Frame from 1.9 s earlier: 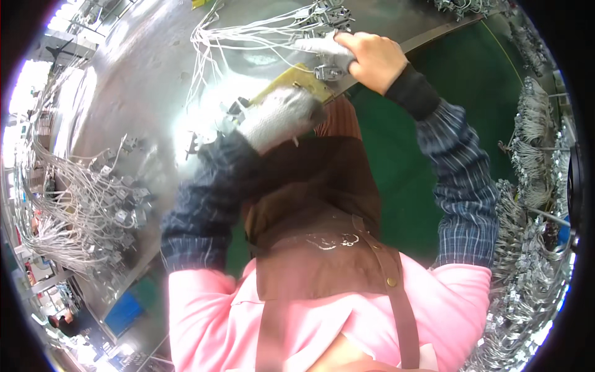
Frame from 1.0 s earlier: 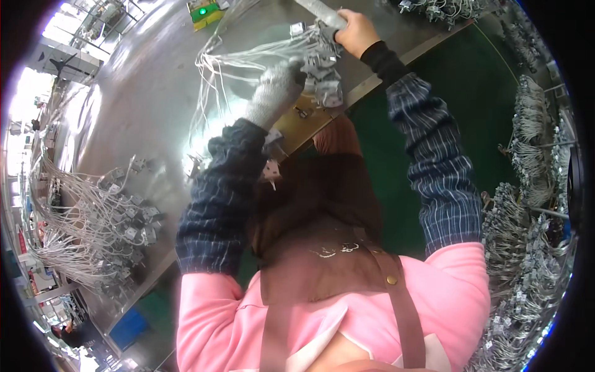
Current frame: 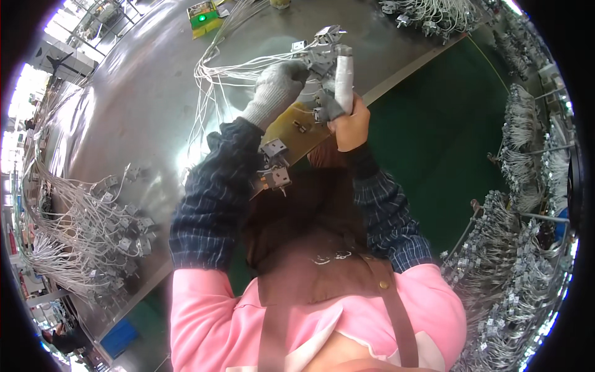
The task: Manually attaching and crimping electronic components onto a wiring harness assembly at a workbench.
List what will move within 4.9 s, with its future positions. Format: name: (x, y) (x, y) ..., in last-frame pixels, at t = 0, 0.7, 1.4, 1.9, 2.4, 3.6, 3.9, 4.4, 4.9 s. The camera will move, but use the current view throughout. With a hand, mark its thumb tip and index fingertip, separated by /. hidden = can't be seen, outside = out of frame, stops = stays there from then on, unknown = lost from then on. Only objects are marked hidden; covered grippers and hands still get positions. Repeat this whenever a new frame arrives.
white tape-wrapped hand tool: (344, 82) (309, 82) (338, 85) (312, 130) (340, 112) (353, 158) (349, 163) (322, 167) (351, 157)
metal switch with white lead: (312, 74) (314, 87) (315, 101) (308, 114) (314, 117) (316, 116) (318, 120) (282, 145) hidden
left hand: (304, 75)/(301, 72) (285, 70)/(282, 71) (303, 134)/(298, 95) (300, 135)/(302, 104) (300, 129)/(305, 120) (309, 122)/(308, 110) (314, 114)/(313, 108) (287, 129)/(268, 130) (286, 101)/(274, 109)
right hand: (319, 106)/(326, 98) (315, 103)/(320, 81) (320, 109)/(327, 98) (328, 132)/(323, 119) (360, 113)/(353, 99) (366, 153)/(347, 155) (359, 159)/(339, 167) (346, 173)/(337, 156) (361, 166)/(353, 151)

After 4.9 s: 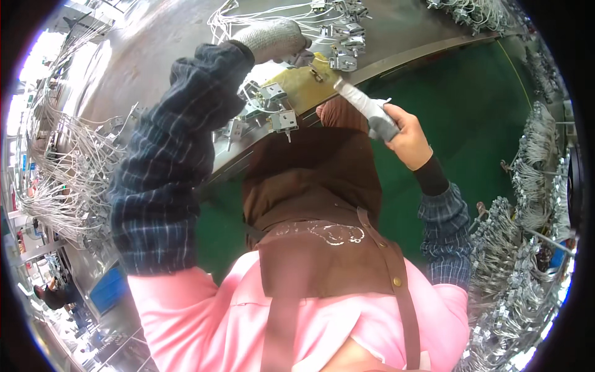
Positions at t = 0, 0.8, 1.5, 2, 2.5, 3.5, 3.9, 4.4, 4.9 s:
white tape-wrapped hand tool: (365, 104) (402, 101) (384, 46) (368, 41) (326, 68) (350, 53) (352, 57) (342, 49) (359, 115)
metal switch with white lead: (302, 58) hidden hidden hidden (319, 60) (323, 65) (323, 67) (324, 63) (328, 63)
left hand: (303, 45)/(290, 53) (332, 79)/(323, 78) (337, 71)/(327, 69) (346, 77)/(339, 55) (311, 82)/(317, 54) (324, 77)/(316, 63) (325, 78)/(314, 65) (318, 77)/(313, 65) (319, 73)/(322, 61)
right hand: (375, 115)/(368, 100) (379, 126)/(369, 107) (379, 64)/(385, 47) (355, 73)/(357, 55) (345, 80)/(334, 59) (375, 60)/(364, 51) (375, 63)/(364, 52) (361, 55)/(357, 51) (367, 110)/(346, 110)

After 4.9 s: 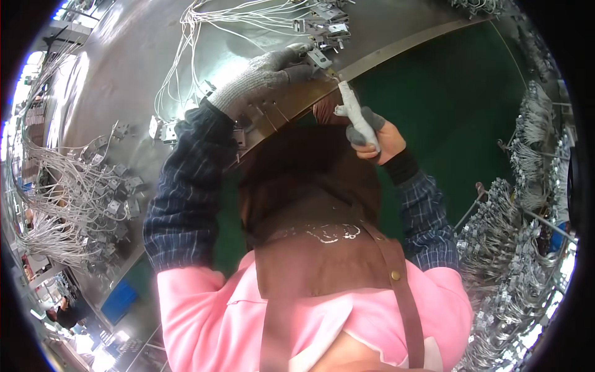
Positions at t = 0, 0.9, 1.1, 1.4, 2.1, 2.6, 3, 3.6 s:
white tape-wrapped hand tool: (355, 114) (353, 51) (341, 32) (316, 61) (348, 52) (339, 47) (368, 114) (355, 98)
metal switch with white lead: hidden (313, 39) (317, 44) (318, 50) (321, 64) (318, 61) (317, 67) (323, 62)
left hand: (310, 73)/(312, 57) (310, 53)/(303, 27) (304, 76)/(304, 42) (295, 90)/(301, 54) (308, 77)/(310, 55) (307, 76)/(305, 57) (310, 67)/(318, 57) (327, 52)/(324, 44)
right hand: (364, 108)/(341, 109) (333, 71)/(344, 63) (319, 52)/(332, 47) (335, 77)/(323, 53) (372, 53)/(358, 42) (368, 50)/(355, 39) (380, 106)/(352, 114) (355, 113)/(367, 96)

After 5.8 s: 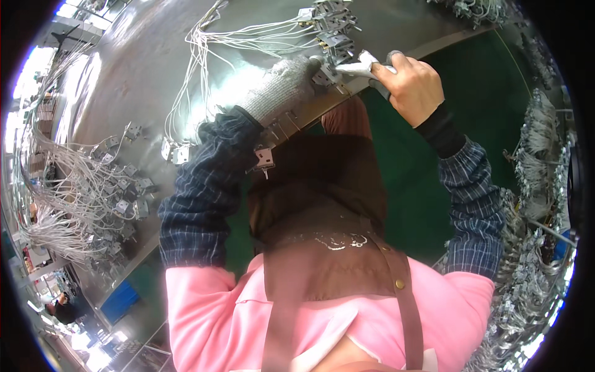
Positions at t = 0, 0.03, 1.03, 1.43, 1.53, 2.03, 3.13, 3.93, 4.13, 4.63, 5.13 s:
white tape-wrapped hand tool: (361, 69) (359, 67) (368, 121) (384, 73) (378, 73) (340, 30) (343, 20) (353, 64) (340, 50) (325, 91) (358, 67)
metal switch with white lead: (326, 76) (325, 75) (334, 71) (339, 57) (337, 56) hidden hidden hidden hidden hidden hidden
metal switch with white lead: hidden hidden hidden hidden hidden hidden (330, 60) (328, 71) (327, 67) (325, 70) (326, 75)
left hand: (324, 87)/(317, 71) (326, 87)/(319, 71) (326, 75)/(326, 61) (342, 41)/(321, 51) (336, 46)/(313, 53) (333, 112)/(324, 109) (319, 71)/(315, 60) (304, 87)/(318, 61) (309, 93)/(317, 68) (315, 89)/(322, 57) (319, 83)/(318, 66)
right hand: (383, 75)/(372, 61) (384, 74)/(372, 61) (378, 123)/(367, 124) (405, 88)/(398, 72) (401, 85)/(392, 70) (362, 39)/(353, 31) (359, 39)/(358, 25) (343, 80)/(350, 72) (339, 75)/(345, 61) (345, 94)/(341, 75) (386, 71)/(375, 60)

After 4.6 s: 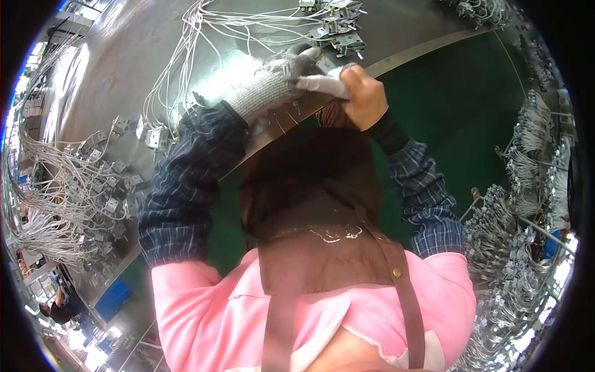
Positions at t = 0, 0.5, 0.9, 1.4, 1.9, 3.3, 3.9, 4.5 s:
white tape-wrapped hand tool: (324, 86) (360, 63) (350, 58) (369, 119) (357, 95) (340, 69) (357, 52) (366, 117)
left hand: (313, 83)/(321, 50) (317, 76)/(317, 59) (320, 81)/(318, 66) (323, 66)/(323, 57) (326, 43)/(318, 45) (303, 75)/(316, 59) (313, 77)/(318, 67) (321, 77)/(320, 66)
right hand: (343, 90)/(341, 70) (389, 69)/(379, 57) (381, 62)/(373, 51) (382, 113)/(356, 119) (363, 114)/(368, 95) (358, 86)/(353, 64) (382, 58)/(371, 47) (380, 110)/(349, 117)

